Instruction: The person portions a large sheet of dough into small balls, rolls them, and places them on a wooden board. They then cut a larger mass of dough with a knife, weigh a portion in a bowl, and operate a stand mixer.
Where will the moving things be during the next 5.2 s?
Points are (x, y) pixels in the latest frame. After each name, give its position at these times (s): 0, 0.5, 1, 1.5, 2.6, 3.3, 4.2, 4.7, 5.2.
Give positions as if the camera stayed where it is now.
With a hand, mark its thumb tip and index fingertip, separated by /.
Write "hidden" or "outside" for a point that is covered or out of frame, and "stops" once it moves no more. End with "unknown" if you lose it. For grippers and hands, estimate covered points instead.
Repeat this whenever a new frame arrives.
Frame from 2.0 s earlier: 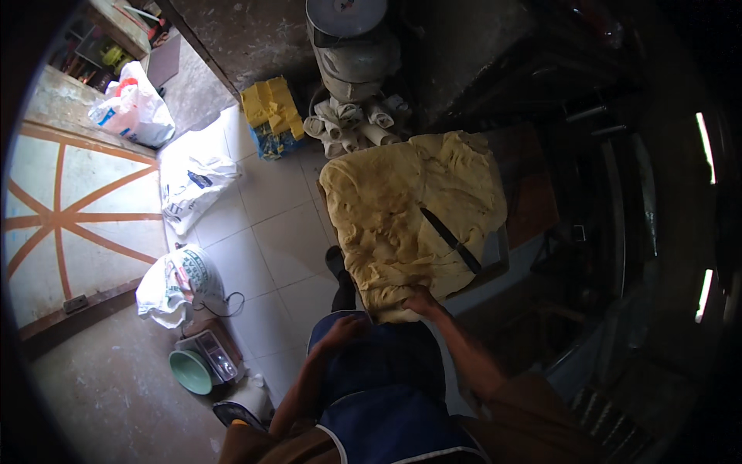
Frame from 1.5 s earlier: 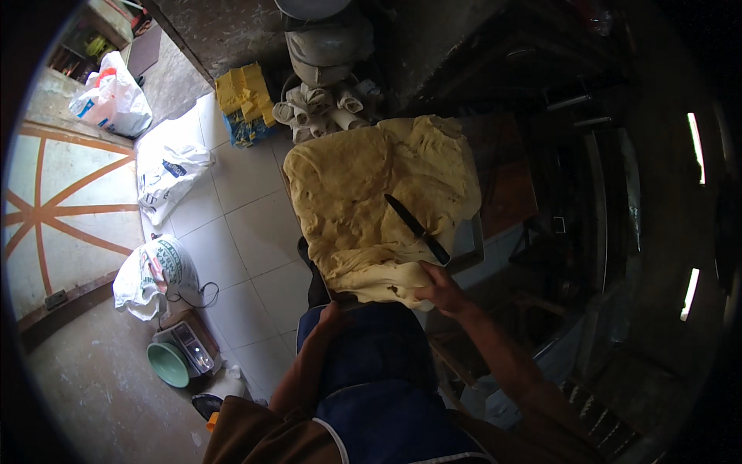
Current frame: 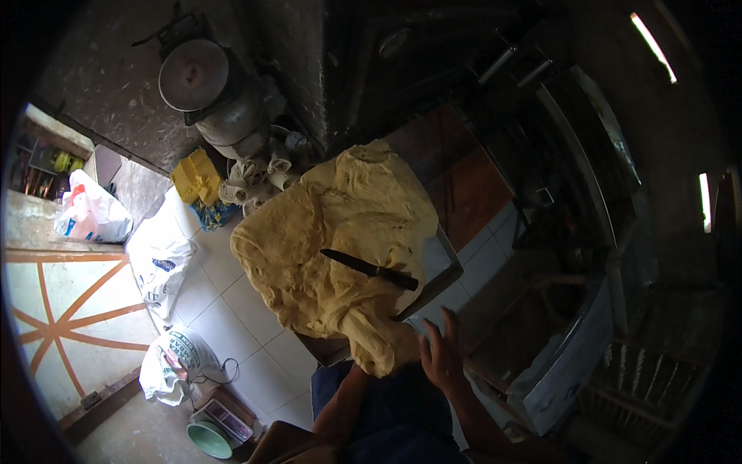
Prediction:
black kitchen knife: (371, 269) (364, 267) (402, 322) (316, 356) (342, 271) stops
large portion of dough: (380, 338) (344, 335) (321, 328) (261, 322) (248, 421) (267, 403) (214, 435) stops
left hand: (380, 321)/(390, 311) (335, 326)/(349, 317) (315, 314)/(328, 309) (258, 343)/(266, 334) outside outside (354, 451)/(356, 446) (366, 448)/(367, 443) (356, 460)/(361, 455)
right hand: (422, 336)/(428, 317) (382, 294)/(390, 273) (389, 346)/(392, 342) (321, 353)/(321, 343) (244, 396)/(210, 368) (247, 433)/(249, 427) (246, 435)/(243, 431) (240, 396)/(241, 389) (328, 323)/(326, 313)

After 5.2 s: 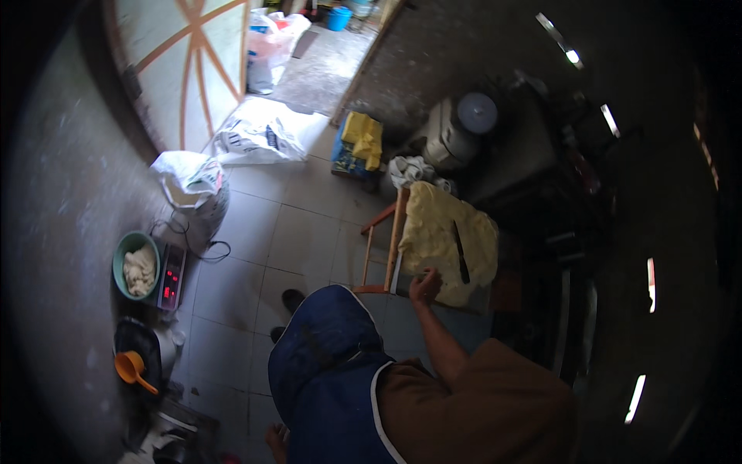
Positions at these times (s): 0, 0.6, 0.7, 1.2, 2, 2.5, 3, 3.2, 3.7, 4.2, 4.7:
black kitchen knife: (460, 253) (463, 262) (449, 273) (337, 274) (153, 262) (133, 280) (160, 257) (212, 235) (361, 230) (464, 228) (438, 236)
small lump of dough: hidden hidden hidden hidden (141, 254) (123, 254) (108, 245) (196, 257) (480, 232) (457, 239) (460, 237)
left hand: (266, 421)/(269, 422) (227, 388)/(222, 386) (214, 371)/(208, 368) (158, 276)/(147, 251) (140, 259)/(134, 250) (125, 259)/(116, 255) (111, 257)/(109, 246) (198, 272)/(195, 257) (308, 291)/(298, 267) (247, 384)/(233, 377) (201, 402)/(190, 394)
right hand: (417, 278)/(426, 271) (453, 282)/(466, 278) (450, 278)/(462, 275) (306, 278)/(315, 273) (161, 276)/(163, 290) (140, 292)/(145, 304) (166, 278)/(168, 291) (220, 266)/(216, 268) (455, 242)/(471, 231) (448, 247)/(457, 247) (461, 258)/(456, 258)

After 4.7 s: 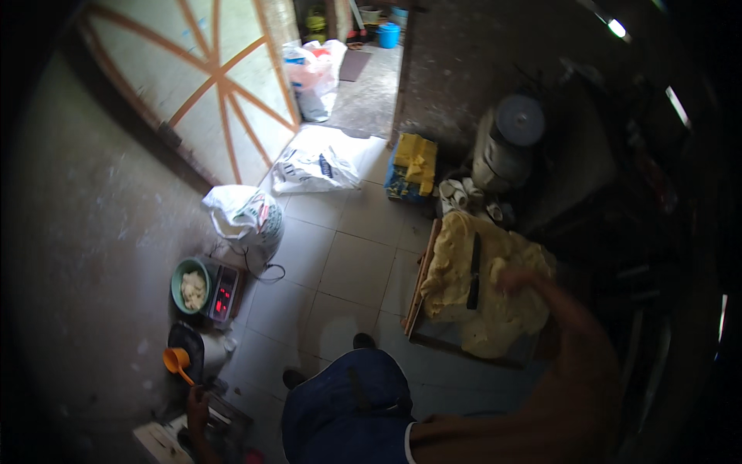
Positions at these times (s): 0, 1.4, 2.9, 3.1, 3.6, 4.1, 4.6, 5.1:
left hand: (207, 401)/(201, 393) outside outside/(219, 462) (207, 461)/(208, 459) outside stops
right hand: (498, 299)/(495, 297) (366, 360)/(372, 357) (165, 438)/(161, 429) (168, 447)/(159, 436) (169, 451)/(160, 443) (169, 449)/(161, 443) (169, 449)/(162, 444) (172, 430)/(171, 427)

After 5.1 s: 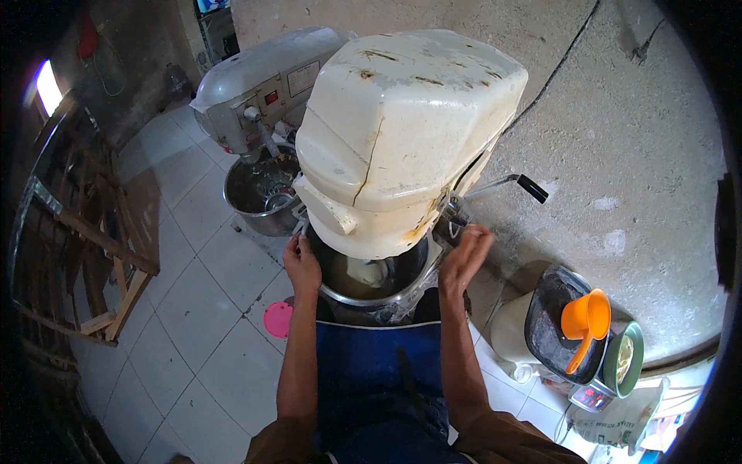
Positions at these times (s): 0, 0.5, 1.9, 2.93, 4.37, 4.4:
right hand: (461, 227)/(462, 223) (424, 231)/(430, 234) stops

